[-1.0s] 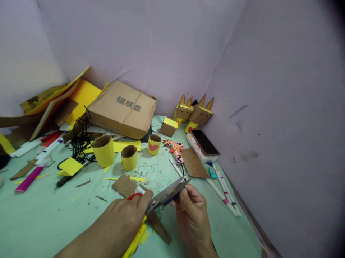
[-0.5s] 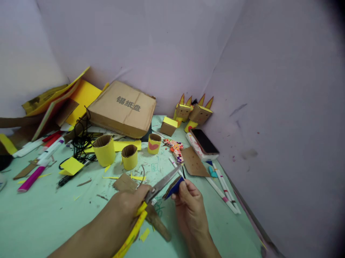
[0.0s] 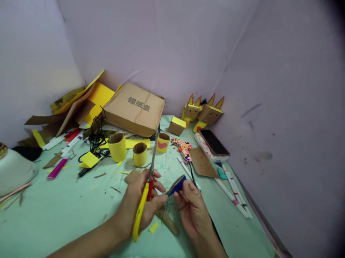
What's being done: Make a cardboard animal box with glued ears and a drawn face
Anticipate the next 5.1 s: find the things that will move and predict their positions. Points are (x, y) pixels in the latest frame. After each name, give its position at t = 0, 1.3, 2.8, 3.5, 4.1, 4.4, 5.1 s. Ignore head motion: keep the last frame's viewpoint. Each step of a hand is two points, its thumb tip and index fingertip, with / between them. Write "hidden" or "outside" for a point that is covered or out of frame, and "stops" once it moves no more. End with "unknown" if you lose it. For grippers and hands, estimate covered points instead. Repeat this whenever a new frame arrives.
yellow and red handled scissors: (149, 182) (163, 164) (162, 166) (162, 164) (167, 174) (170, 181) (174, 184)
small cardboard ear piece with blue back: (176, 186) (183, 172) (177, 172) (183, 171) (193, 167) (203, 165) (200, 171)
left hand: (165, 195)/(158, 179) (177, 173)/(168, 164) (176, 172)/(168, 162) (174, 171)/(168, 161) (172, 176)/(172, 178) (164, 195)/(172, 173) (167, 194)/(173, 174)
right hand: (183, 183)/(183, 182) (186, 169)/(190, 167) (178, 175)/(179, 174) (180, 173)/(183, 181) (191, 168)/(190, 172) (199, 166)/(198, 167) (197, 171)/(194, 170)

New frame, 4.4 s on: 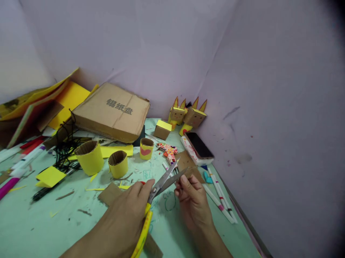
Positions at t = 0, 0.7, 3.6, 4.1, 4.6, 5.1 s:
yellow and red handled scissors: (152, 195) (156, 198) hidden (155, 201) (148, 192) (139, 181)
small cardboard ear piece with blue back: (187, 175) (183, 182) (177, 185) (173, 189) (170, 191) (161, 203)
right hand: (181, 176)/(181, 177) (179, 183)/(177, 180) (174, 187)/(171, 189) (173, 186)/(172, 188) (171, 187)/(172, 188) (155, 210)/(158, 211)

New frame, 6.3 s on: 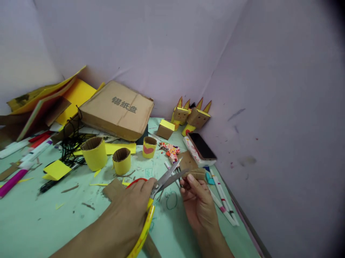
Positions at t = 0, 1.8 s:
small cardboard ear piece with blue back: (194, 175) (186, 182)

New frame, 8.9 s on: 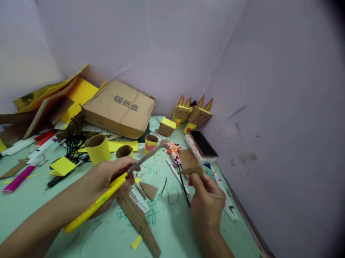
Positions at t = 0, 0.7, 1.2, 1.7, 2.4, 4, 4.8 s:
yellow and red handled scissors: (126, 175) (146, 180) (143, 176) (155, 183) (158, 189) (159, 191) (159, 192)
small cardboard ear piece with blue back: (191, 171) (152, 200) (150, 203) (189, 171) (186, 176) (186, 178) (185, 179)
left hand: (142, 178)/(140, 176) (153, 195)/(154, 180) (154, 182)/(153, 174) (148, 198)/(158, 177) (146, 205)/(160, 180) (144, 206)/(159, 183) (142, 204)/(159, 190)
right hand: (189, 176)/(186, 175) (155, 199)/(155, 198) (149, 208)/(152, 208) (185, 173)/(188, 176) (185, 179)/(183, 181) (185, 182)/(183, 182) (183, 182)/(182, 184)

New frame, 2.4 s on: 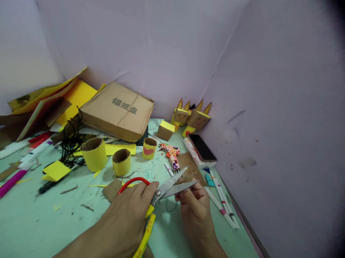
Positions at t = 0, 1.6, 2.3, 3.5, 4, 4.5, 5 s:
yellow and red handled scissors: (156, 195) (157, 197) (157, 199) hidden hidden (119, 188) (124, 187)
small cardboard ear piece with blue back: (184, 182) (184, 185) (184, 186) (182, 189) (177, 187) (168, 179) (143, 207)
left hand: (143, 213)/(158, 186) (140, 214)/(157, 189) (138, 212)/(157, 196) unknown
right hand: (184, 185)/(181, 187) (183, 188)/(181, 188) (182, 188)/(180, 191) (177, 190)/(177, 193) (173, 188)/(175, 196) (167, 185)/(168, 177) (145, 216)/(143, 217)

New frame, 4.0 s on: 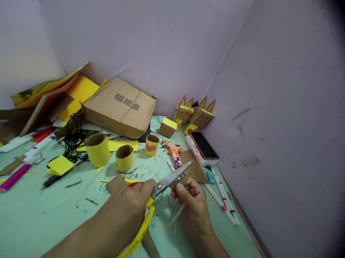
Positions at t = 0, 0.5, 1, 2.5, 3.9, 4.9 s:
yellow and red handled scissors: hidden (123, 183) (128, 182) hidden hidden (69, 166)
small cardboard ear piece with blue back: (181, 183) (171, 175) (147, 202) (161, 180) hidden (107, 160)
long cardboard strip with white label: (148, 243) (148, 243) (148, 243) (148, 243) (148, 243) (146, 209)
right hand: (177, 184)/(179, 192) (171, 181)/(171, 173) (150, 211)/(146, 211) (163, 186)/(167, 183) (226, 178)/(228, 171) (152, 211)/(155, 205)

